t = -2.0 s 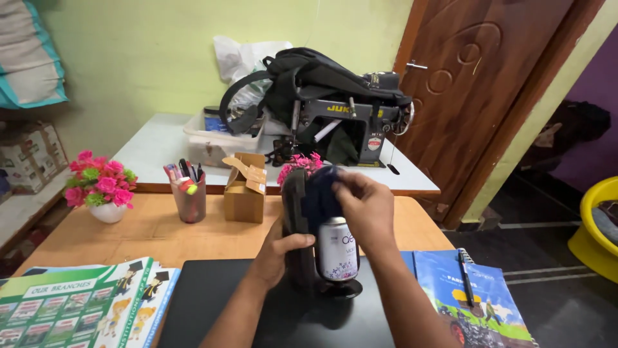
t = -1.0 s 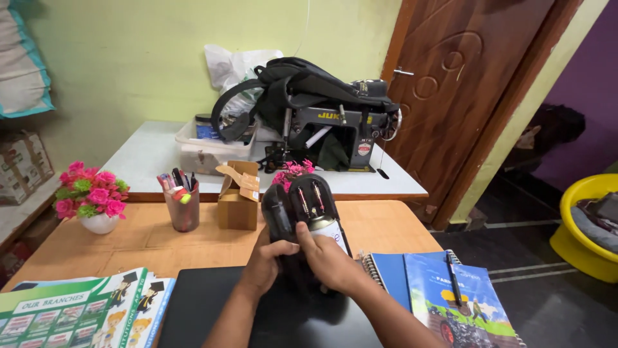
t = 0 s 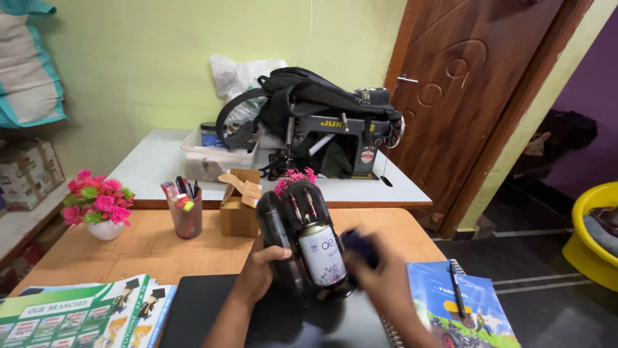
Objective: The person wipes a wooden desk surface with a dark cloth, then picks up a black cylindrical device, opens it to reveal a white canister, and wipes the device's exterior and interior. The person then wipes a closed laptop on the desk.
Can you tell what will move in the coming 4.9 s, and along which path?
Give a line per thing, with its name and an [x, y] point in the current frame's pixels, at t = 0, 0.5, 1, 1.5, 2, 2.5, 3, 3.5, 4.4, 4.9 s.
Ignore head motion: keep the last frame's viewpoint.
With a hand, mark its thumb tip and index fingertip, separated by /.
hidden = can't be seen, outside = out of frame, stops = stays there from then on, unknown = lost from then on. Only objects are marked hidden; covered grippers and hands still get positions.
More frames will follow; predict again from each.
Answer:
black air freshener dispenser: [305, 240] [302, 247] [299, 251] [297, 251] [276, 236] [285, 248] [287, 250] [284, 257] [296, 270] [296, 268]
dark blue cloth: [359, 247] [343, 246] [329, 245] [320, 252] [287, 255] [284, 195] [304, 254] [299, 231] [284, 207] [307, 205]
left hand: [283, 252]/[288, 225] [275, 253]/[287, 229] [289, 250]/[293, 225] [292, 244]/[293, 219] [262, 225]/[278, 218] [270, 230]/[279, 212] [283, 237]/[285, 216] [285, 255]/[285, 219] [298, 256]/[289, 218] [294, 258]/[297, 223]
right hand: [346, 257]/[355, 248] [340, 236]/[316, 247] [323, 251]/[313, 247] [308, 261]/[313, 231] [291, 280]/[277, 264] [286, 212]/[284, 184] [307, 272]/[304, 238] [299, 252]/[297, 221] [274, 212]/[277, 210] [316, 198]/[294, 202]

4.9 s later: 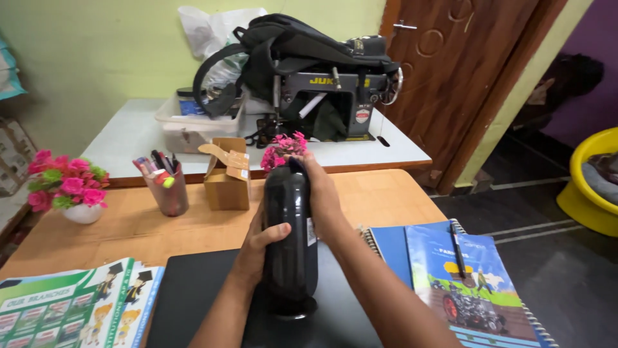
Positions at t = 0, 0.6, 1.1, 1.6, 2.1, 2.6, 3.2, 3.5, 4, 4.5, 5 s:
black air freshener dispenser: [289, 237] [277, 211] [287, 202] [278, 205] [299, 233] [272, 203] [268, 203] [262, 198] [266, 190] [256, 198] [252, 195]
dark blue cloth: [297, 166] [300, 235] [304, 203] [294, 229] [297, 187] [311, 219] [304, 249] [312, 264] [301, 242] [307, 229] [310, 233]
left hand: [285, 227]/[287, 187] [266, 203]/[277, 187] [259, 203]/[272, 179] [260, 204]/[296, 204] [283, 212]/[297, 192] [259, 200]/[273, 189] [262, 205]/[247, 183] [245, 205]/[267, 196] [269, 199]/[266, 186] [263, 208]/[262, 195] [253, 212]/[267, 203]
right hand: [307, 157]/[283, 163] [271, 276]/[315, 211] [274, 237]/[279, 192] [275, 276]/[279, 218] [285, 213]/[286, 169] [318, 232]/[319, 215] [302, 278]/[302, 258] [311, 270]/[308, 249] [307, 269]/[293, 254] [305, 276]/[296, 257] [313, 274]/[306, 255]

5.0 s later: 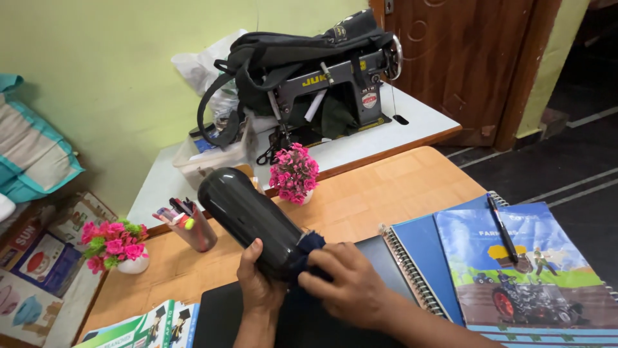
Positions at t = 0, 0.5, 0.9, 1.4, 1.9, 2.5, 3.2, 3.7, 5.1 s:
dark blue cloth: [307, 251] [309, 260] [307, 284] [316, 285] [310, 283] [325, 255] [326, 277] [332, 255] [328, 260]
left hand: [255, 241]/[271, 226] [259, 247]/[275, 232] [255, 242]/[278, 221] [248, 237]/[271, 213] [234, 239]/[270, 209] [220, 237]/[252, 215] [237, 236]/[256, 214] [239, 234]/[262, 216] [250, 229]/[271, 212]
right hand: [322, 292]/[302, 276] [319, 296]/[299, 284] [320, 294]/[305, 281] [334, 289]/[317, 265] [321, 288]/[316, 268] [325, 252]/[330, 238] [317, 259]/[313, 249] [317, 254]/[329, 232] [314, 249]/[322, 238]

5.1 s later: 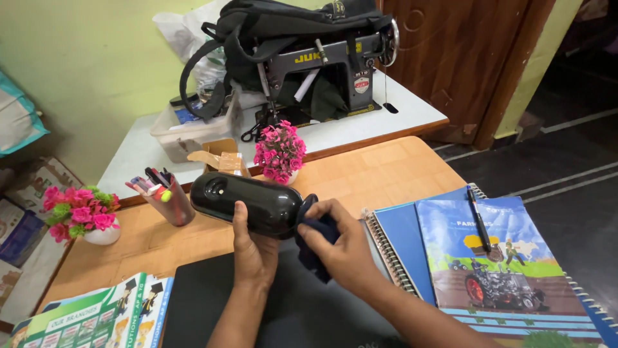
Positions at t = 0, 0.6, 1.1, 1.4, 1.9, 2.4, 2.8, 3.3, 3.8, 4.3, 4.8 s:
black air freshener dispenser: [247, 205] [248, 207] [251, 208] [252, 209] [253, 209] [250, 206] [273, 199] [304, 232] [278, 219] [248, 209] [246, 208]
dark blue cloth: [316, 242] [318, 239] [331, 224] [330, 225] [315, 244] [344, 220] [271, 255] [266, 181] [286, 164] [272, 244] [281, 242]
left hand: [235, 206]/[259, 190] [240, 209]/[256, 194] [237, 208]/[258, 192] [239, 208]/[261, 193] [235, 208]/[257, 194] [246, 210]/[246, 190] [246, 210]/[281, 192] [311, 252]/[293, 193] [264, 220]/[266, 186] [232, 205]/[247, 192] [221, 205]/[251, 192]
right hand: [302, 231]/[311, 220] [314, 229]/[314, 219] [322, 219]/[325, 208] [322, 220]/[325, 210] [308, 252]/[305, 239] [352, 214]/[347, 203] [278, 257]/[261, 218] [268, 157]/[271, 150] [296, 165]/[277, 167] [272, 269]/[260, 235] [286, 281]/[271, 267]

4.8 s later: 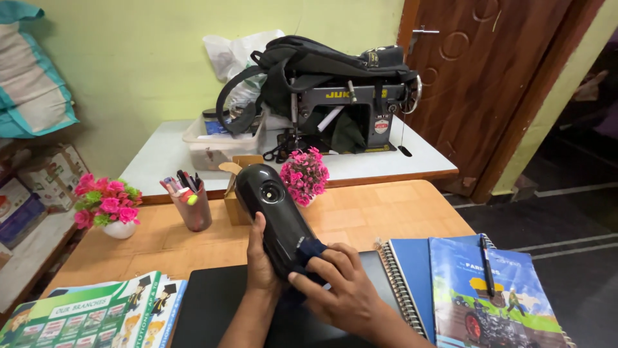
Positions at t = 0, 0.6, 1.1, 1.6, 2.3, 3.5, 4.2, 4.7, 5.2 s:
black air freshener dispenser: [276, 222] [274, 222] [288, 220] [279, 224] [291, 221] [283, 230] [283, 230] [291, 224] [287, 217]
dark blue cloth: [307, 259] [320, 251] [321, 255] [304, 279] [313, 271] [312, 272] [311, 285] [314, 277] [313, 276]
left hand: [256, 215]/[282, 208] [247, 214]/[285, 206] [282, 216]/[283, 205] [281, 227]/[294, 216] [278, 221]/[301, 216] [294, 222]/[281, 216] [272, 224]/[294, 217] [292, 224]/[294, 213] [287, 222]/[308, 218]
right hand: [305, 298]/[296, 280] [316, 285]/[331, 259] [331, 293]/[306, 277] [310, 293]/[305, 280] [328, 281]/[326, 263] [313, 310]/[294, 298] [317, 299]/[318, 281] [327, 287]/[315, 277] [324, 292]/[322, 273]

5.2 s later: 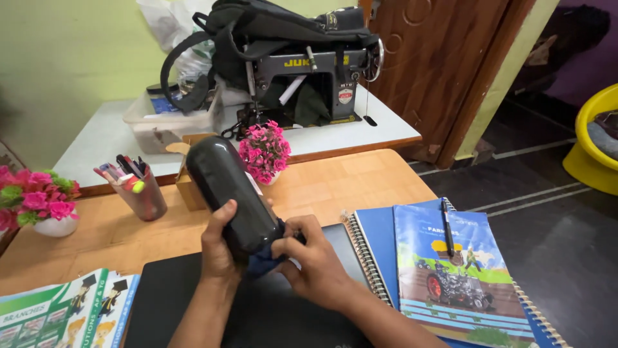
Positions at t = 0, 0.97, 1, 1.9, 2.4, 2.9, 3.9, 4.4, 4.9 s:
black air freshener dispenser: [232, 196] [236, 200] [237, 197] [239, 203] [232, 199] [225, 211] [229, 207] [221, 205] [219, 206]
dark blue cloth: [266, 255] [261, 256] [269, 251] [275, 244] [261, 260] [302, 218] [299, 233] [291, 244] [274, 255]
left hand: [230, 202]/[257, 195] [230, 200]/[248, 189] [234, 200]/[247, 189] [245, 204]/[251, 192] [224, 208]/[243, 197] [203, 211]/[224, 186] [212, 199]/[229, 186] [210, 199]/[226, 188] [204, 199]/[223, 189]
right hand: [280, 270]/[274, 252] [278, 261]/[276, 245] [281, 258]/[275, 247] [283, 276]/[262, 265] [276, 265]/[270, 255] [286, 231]/[293, 219] [285, 230]/[292, 218] [278, 241]/[282, 228] [263, 257]/[263, 245]

